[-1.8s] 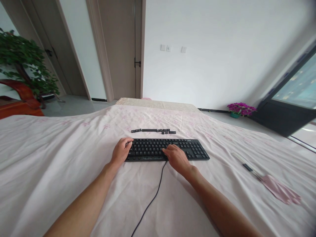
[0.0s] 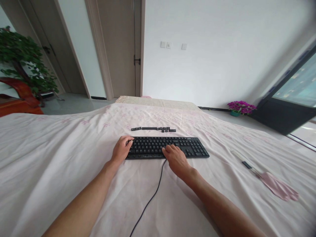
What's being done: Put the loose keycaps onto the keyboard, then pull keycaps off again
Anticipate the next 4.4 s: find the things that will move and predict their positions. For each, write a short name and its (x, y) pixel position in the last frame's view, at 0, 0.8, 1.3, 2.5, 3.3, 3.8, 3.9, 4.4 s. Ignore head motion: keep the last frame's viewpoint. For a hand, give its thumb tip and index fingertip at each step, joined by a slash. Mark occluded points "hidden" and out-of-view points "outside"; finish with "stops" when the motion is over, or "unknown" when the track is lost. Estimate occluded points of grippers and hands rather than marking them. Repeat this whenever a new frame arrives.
small black keycap: (163, 131) (163, 131) (162, 130) (166, 146) (168, 151) (167, 152) hidden hidden
right hand: (171, 157)/(162, 152) (165, 128)/(165, 131) (164, 130)/(163, 131) (168, 147)/(164, 145) (168, 151)/(168, 153) (175, 157)/(166, 152) (175, 157)/(166, 152) (174, 134)/(171, 133)

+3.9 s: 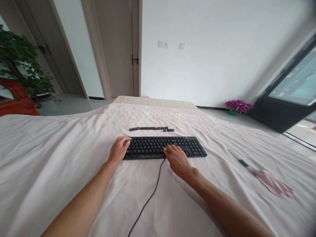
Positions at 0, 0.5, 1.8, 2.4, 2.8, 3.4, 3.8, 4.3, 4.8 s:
small black keycap: (165, 130) (165, 130) (162, 139) (162, 144) (162, 143) (171, 149) stops
right hand: (172, 157)/(163, 152) (172, 134)/(169, 133) (163, 141)/(162, 141) (163, 144)/(160, 144) (162, 144)/(160, 143) (173, 149)/(170, 148) (171, 151)/(168, 150) (170, 151)/(168, 152) (170, 151)/(169, 153)

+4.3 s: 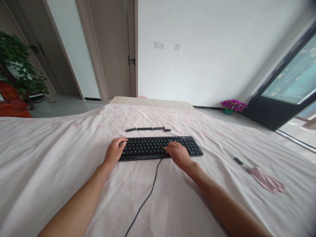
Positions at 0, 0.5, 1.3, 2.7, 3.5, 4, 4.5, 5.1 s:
left hand: (124, 143)/(127, 140) (124, 142)/(127, 140) (124, 143)/(127, 140) (128, 150)/(127, 140) (156, 152)/(153, 140) (155, 154)/(154, 141) (147, 149)/(146, 139) (127, 142)/(128, 139)
right hand: (166, 151)/(165, 152) (166, 151)/(166, 152) (173, 158)/(164, 152) (201, 147)/(198, 144) (200, 147)/(197, 143) (200, 147)/(197, 143) (199, 146)/(197, 143) (176, 131)/(173, 129)

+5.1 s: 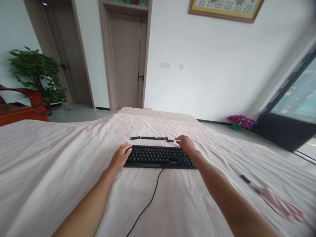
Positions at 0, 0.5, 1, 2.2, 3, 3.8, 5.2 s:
long black keycap: (170, 141) (170, 141) (171, 140) (176, 154) (175, 159) (175, 162) hidden
left hand: (131, 149)/(133, 146) (130, 149)/(133, 146) (130, 149)/(133, 146) (131, 149)/(133, 146) (131, 150)/(133, 146) (131, 149)/(133, 146) (119, 145)/(121, 140)
right hand: (178, 141)/(176, 140) (173, 142)/(171, 141) (173, 142)/(172, 142) (178, 156)/(174, 153) (176, 160)/(174, 162) (180, 165)/(174, 163) (133, 137)/(132, 138)

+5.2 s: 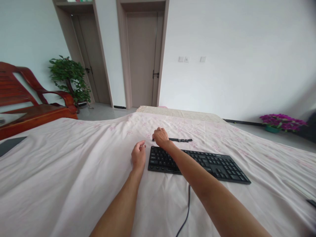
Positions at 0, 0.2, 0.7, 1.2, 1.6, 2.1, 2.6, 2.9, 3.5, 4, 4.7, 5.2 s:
small black keycap: (154, 140) (153, 140) (154, 145) (154, 151) (153, 166) stops
small black keycap: (158, 139) (158, 139) (158, 139) (158, 139) (158, 139) (158, 139) (158, 139) (158, 139) (158, 139) (158, 139) (154, 144) (157, 148)
left hand: (143, 146)/(145, 142) (147, 144)/(146, 140) (154, 145)/(153, 146) (151, 145)/(151, 146) (147, 145)/(148, 144) (148, 146)/(148, 145) (148, 146)/(148, 145) (148, 146)/(149, 145) (149, 147)/(150, 146) (149, 146)/(150, 145) (153, 145)/(152, 144) (158, 148)/(155, 146)
right hand: (155, 138)/(154, 139) (155, 139)/(153, 139) (157, 145)/(155, 144) (158, 155)/(155, 153) (155, 167)/(155, 168) (153, 167)/(155, 171) (153, 168)/(154, 171) (155, 169)/(153, 172) (167, 152)/(158, 149) (161, 137)/(159, 137) (156, 144)/(155, 143) (161, 149)/(157, 148)

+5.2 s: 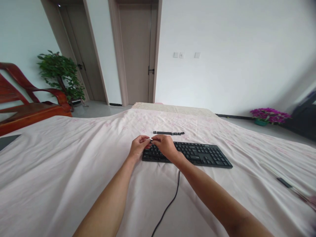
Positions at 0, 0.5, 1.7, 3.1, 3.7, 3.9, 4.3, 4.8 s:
small black keycap: (151, 140) (153, 143) (152, 157) stops
right hand: (153, 141)/(150, 140) (155, 143)/(154, 142) (153, 156)/(154, 160) stops

